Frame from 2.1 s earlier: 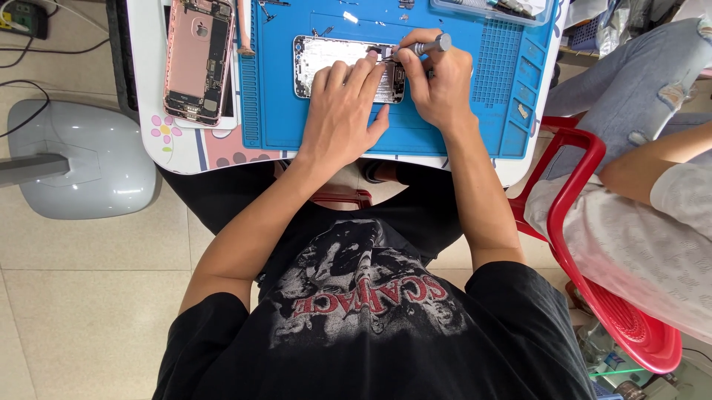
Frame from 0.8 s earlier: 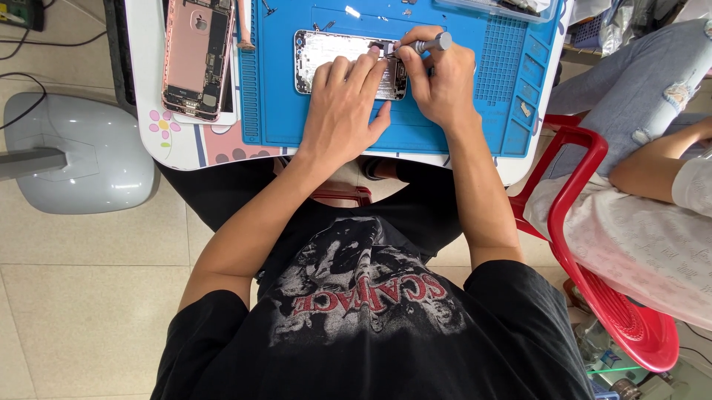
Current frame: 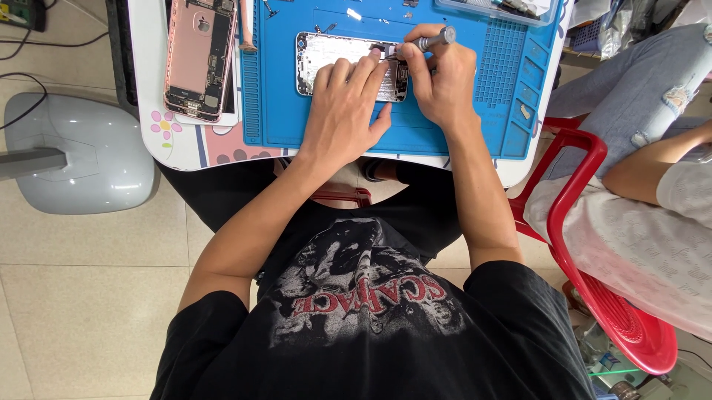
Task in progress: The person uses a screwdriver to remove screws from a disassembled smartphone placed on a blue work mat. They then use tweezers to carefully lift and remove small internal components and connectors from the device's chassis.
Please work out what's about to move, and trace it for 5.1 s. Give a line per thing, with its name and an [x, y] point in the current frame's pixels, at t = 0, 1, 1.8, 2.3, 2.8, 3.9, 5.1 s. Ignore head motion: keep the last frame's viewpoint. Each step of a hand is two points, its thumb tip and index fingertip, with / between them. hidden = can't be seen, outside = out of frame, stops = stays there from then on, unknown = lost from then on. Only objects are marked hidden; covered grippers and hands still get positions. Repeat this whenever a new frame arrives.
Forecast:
silver precision screwdriver: [425, 43] [424, 38] [422, 41] [419, 45] [409, 43] [397, 44] [404, 45]
right hand: [408, 44]/[408, 43] [408, 38]/[408, 37] [404, 44]/[407, 40] [402, 45]/[405, 41] [394, 40]/[406, 11] [400, 30]/[401, 23] [405, 35]/[412, 30]

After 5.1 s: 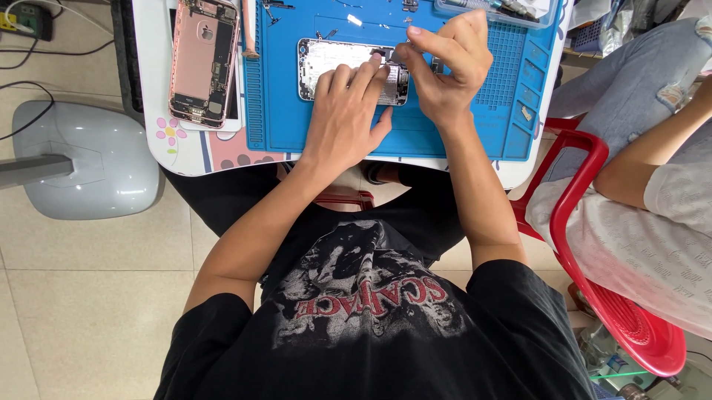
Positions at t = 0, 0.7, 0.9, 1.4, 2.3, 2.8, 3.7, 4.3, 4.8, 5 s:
silver precision screwdriver: [403, 49] [400, 51] [398, 52] [414, 44] [571, 170] [565, 159] [575, 159] outside outside outside
curved metal tweezers: hidden hidden hidden hidden [466, 119] [466, 119] [466, 119] [466, 119] [466, 119] [472, 95]
left hand: [389, 106]/[384, 68] [389, 104]/[381, 72] [389, 102]/[382, 69] [388, 105]/[380, 70] [391, 103]/[376, 71] [384, 97]/[370, 69] [378, 135]/[360, 104] [376, 93]/[362, 72] [376, 49]/[370, 51] [372, 48]/[369, 54]
right hand: [404, 39]/[411, 34] [403, 51]/[404, 34] [407, 45]/[402, 38] [430, 35]/[420, 26] [581, 187]/[572, 181] [549, 176]/[557, 176] [577, 171]/[578, 158] outside [457, 71]/[476, 82] [466, 81]/[479, 82]

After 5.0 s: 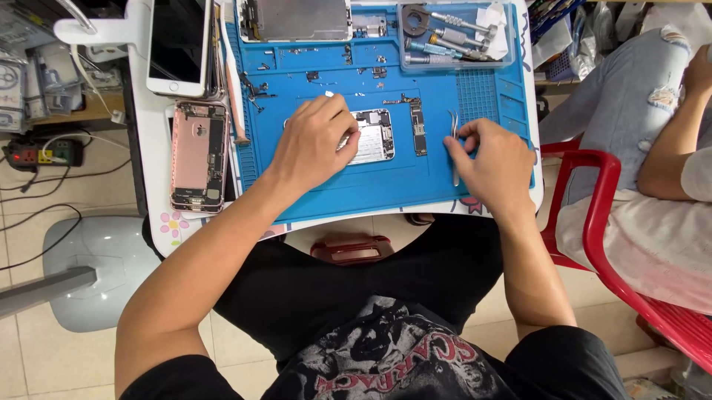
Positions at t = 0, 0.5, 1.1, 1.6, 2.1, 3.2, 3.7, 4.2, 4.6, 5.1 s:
curved metal tweezers: [455, 151] [402, 118] [371, 120] [372, 123] [366, 129] [391, 124] [382, 136] [403, 115] [430, 77] [419, 65]
left hand: [353, 128]/[350, 133] [353, 129]/[348, 133] [349, 127]/[344, 132] [349, 126]/[345, 132] [319, 106]/[332, 101] [357, 129]/[349, 133] [345, 122]/[341, 125] [356, 131]/[351, 124] [360, 129]/[353, 125] [358, 124]/[353, 126]
right hand: [448, 138]/[461, 136] [398, 124]/[392, 116] [364, 123]/[362, 114] [371, 130]/[362, 115] [367, 135]/[365, 116] [378, 124]/[377, 114] [368, 123]/[364, 125] [404, 125]/[397, 104] [427, 80]/[425, 67] [435, 78]/[441, 67]

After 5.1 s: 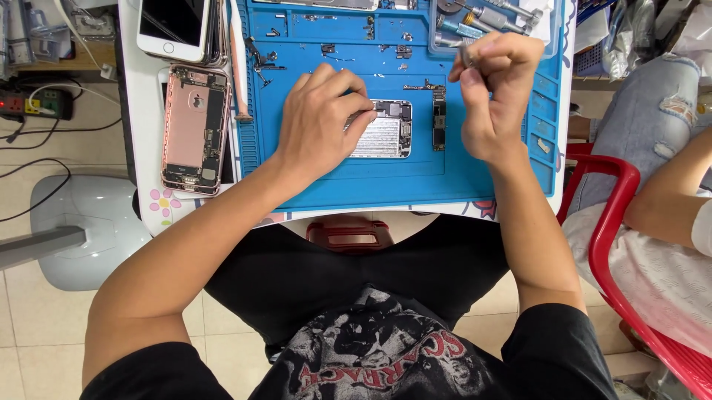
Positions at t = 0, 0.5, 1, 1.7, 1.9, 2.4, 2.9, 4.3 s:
curved metal tweezers: [467, 57] [534, 86] [546, 77] [521, 73] [523, 73] [453, 101] [448, 101] [435, 143]
left hand: [375, 110]/[369, 112] [384, 123]/[379, 122] [384, 124]/[374, 120] [386, 126]/[375, 117] [386, 125]/[374, 118] [391, 118]/[389, 106] [390, 116]/[386, 117] [391, 109]/[383, 106]
right hand: [473, 68]/[484, 56] [528, 59]/[544, 38] [522, 60]/[505, 69] [499, 60]/[492, 77] [501, 60]/[491, 79] [423, 99]/[413, 114] [419, 101]/[411, 114] [413, 130]/[408, 129]

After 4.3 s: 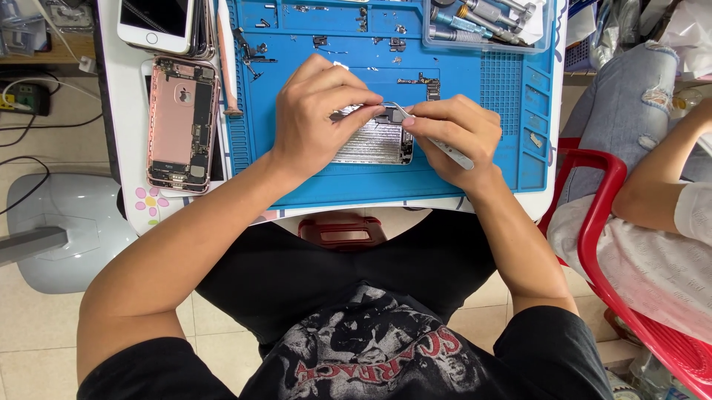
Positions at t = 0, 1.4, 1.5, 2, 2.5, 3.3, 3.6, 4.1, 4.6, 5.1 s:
curved metal tweezers: [432, 138] [441, 98] [435, 100] [426, 105] [425, 108] [448, 102] [433, 109] [423, 111] [424, 117] [417, 128]
left hand: [387, 103]/[379, 99] [382, 124]/[370, 115] [380, 122]/[370, 118] [380, 125]/[369, 117] stops
right hand: [410, 124]/[405, 124] [415, 96]/[405, 106] [410, 98]/[400, 109] [404, 102]/[397, 106] [403, 105]/[396, 109] [423, 99]/[415, 99] [410, 105]/[404, 104] [401, 108]/[397, 108] [401, 111]/[398, 111] [398, 120]/[395, 118]

